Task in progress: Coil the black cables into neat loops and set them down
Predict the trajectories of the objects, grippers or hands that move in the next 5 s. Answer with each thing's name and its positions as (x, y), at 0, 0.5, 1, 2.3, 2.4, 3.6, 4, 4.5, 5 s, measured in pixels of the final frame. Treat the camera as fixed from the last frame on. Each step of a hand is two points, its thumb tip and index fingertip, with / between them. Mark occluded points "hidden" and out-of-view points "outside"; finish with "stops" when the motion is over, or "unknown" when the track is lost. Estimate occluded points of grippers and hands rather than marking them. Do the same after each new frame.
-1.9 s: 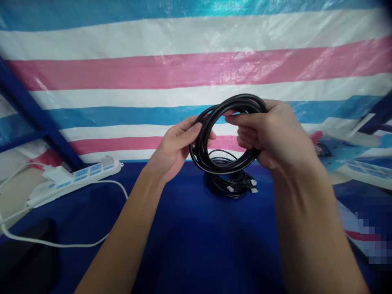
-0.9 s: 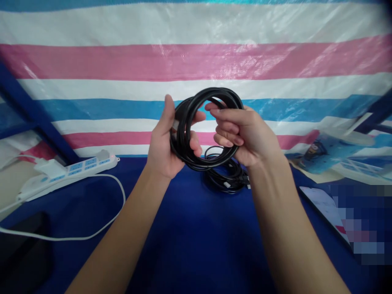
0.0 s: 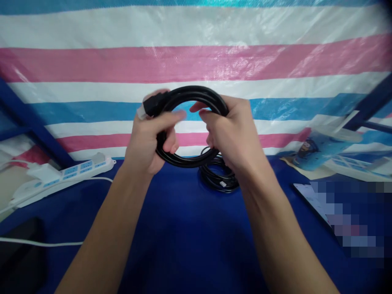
black HDMI cable: (190, 126) (210, 146) (180, 118) (189, 146) (185, 151) (160, 156) (158, 167) (162, 172) (162, 172)
black HDMI cable: (217, 171) (217, 171) (217, 171) (217, 171) (217, 171) (217, 171) (217, 171) (214, 172) (275, 159)
left hand: (181, 109)/(175, 106) (213, 137)/(216, 123) (166, 112)/(164, 112) (190, 119)/(189, 122) (195, 124)/(191, 122) (159, 137)/(160, 146) (155, 161)/(153, 158) (146, 164)/(144, 161) (161, 190)/(162, 185)
right hand: (208, 116)/(193, 113) (216, 126)/(212, 134) (192, 113)/(190, 111) (202, 127)/(188, 127) (196, 131)/(182, 133) (169, 147)/(170, 143) (162, 165)/(167, 161) (202, 171)/(209, 162) (303, 140)/(289, 148)

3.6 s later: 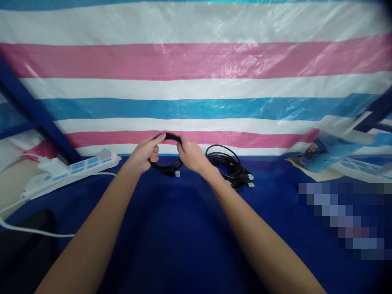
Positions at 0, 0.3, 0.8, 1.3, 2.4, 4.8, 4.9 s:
black HDMI cable: (167, 154) (163, 165) (167, 170) stops
black HDMI cable: (224, 163) (224, 163) (220, 163) (270, 146) (195, 183) (215, 241) (202, 252)
left hand: (165, 135)/(166, 143) (160, 159)/(158, 156) (152, 161)/(150, 159) (168, 186)/(168, 182) (199, 205)/(203, 199) outside/(203, 254) outside/(175, 258)
right hand: (175, 145)/(176, 141) (167, 163)/(171, 159) (207, 169)/(214, 161) (315, 139)/(298, 148) (228, 166)/(220, 163) unknown

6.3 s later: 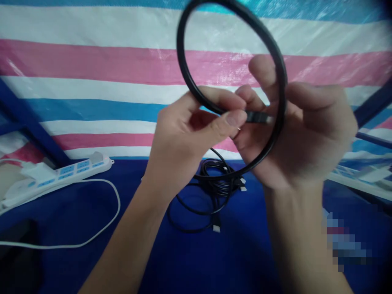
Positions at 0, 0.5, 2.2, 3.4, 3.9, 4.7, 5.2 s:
black HDMI cable: (227, 139) (229, 151) (210, 196) (205, 145) (194, 171) (178, 116) (220, 124)
left hand: (250, 116)/(251, 110) (175, 64)/(201, 74) (210, 154)/(188, 177) (185, 67)/(169, 113) (205, 95)/(189, 137) (105, 32)/(113, 108) (189, 69)/(192, 124)
right hand: (281, 81)/(262, 64) (260, 126)/(269, 91) (201, 162)/(201, 177) (239, 92)/(221, 97) (214, 116)/(212, 142) (169, 187)/(172, 135) (248, 100)/(242, 96)

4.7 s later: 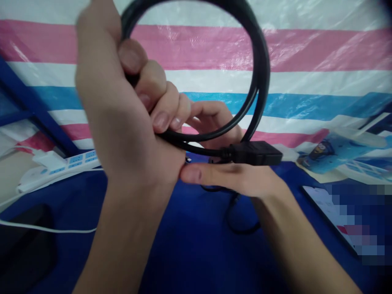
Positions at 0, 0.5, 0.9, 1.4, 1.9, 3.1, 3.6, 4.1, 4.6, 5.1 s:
black HDMI cable: (199, 90) (251, 101) (233, 131) (230, 127) (229, 181) (220, 113) (202, 163) (198, 99) (234, 102) (209, 112)
right hand: (184, 178)/(188, 117) (286, 72)/(290, 58) (239, 110)/(237, 107) (231, 115)/(222, 112) (220, 159)/(199, 147) (258, 76)/(241, 66) unknown

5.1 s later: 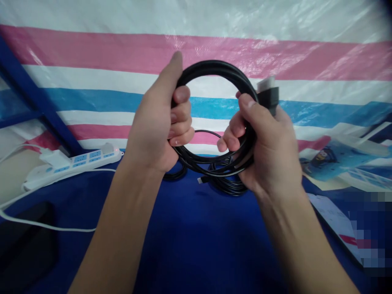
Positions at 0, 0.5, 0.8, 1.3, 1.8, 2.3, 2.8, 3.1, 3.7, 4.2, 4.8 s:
black HDMI cable: (214, 118) (218, 164) (228, 162) (248, 148) (246, 158) (254, 118) (229, 119) (229, 129) (250, 119) (230, 134) (233, 139)
left hand: (183, 48)/(178, 99) (232, 104)/(219, 146) (260, 97)/(239, 146) (289, 100)/(276, 120) (236, 131)/(226, 149) (240, 95)/(227, 119) (226, 79)/(198, 110) (231, 97)/(199, 128) (213, 46)/(264, 95) (224, 75)/(230, 116) (256, 83)/(223, 137)
right hand: (240, 94)/(246, 100) (219, 141)/(222, 150) (228, 141)/(235, 153) (240, 125)/(247, 131) (240, 135)/(239, 146) (270, 91)/(257, 92) (250, 97)/(249, 90) (251, 101)/(257, 117) (286, 75)/(310, 108) (250, 109)/(242, 91) (243, 116)/(251, 129)

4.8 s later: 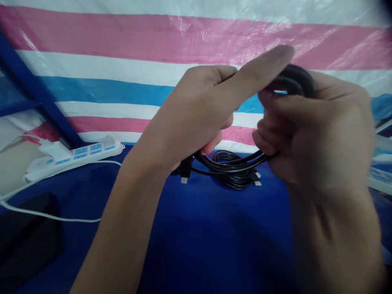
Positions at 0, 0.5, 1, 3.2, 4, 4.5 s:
black HDMI cable: (248, 123) (259, 99) (267, 94) (230, 97) (244, 121) (253, 120)
left hand: (286, 49)/(238, 119) (261, 5)/(219, 85) (267, 85)/(218, 114) (178, 76)/(185, 98) (262, 45)/(235, 93) (227, 97)/(257, 73)
right hand: (259, 99)/(269, 111) (269, 80)/(261, 77) (344, 24)/(312, 84) (268, 69)/(244, 86) (251, 89)/(251, 108) (252, 102)/(250, 105)

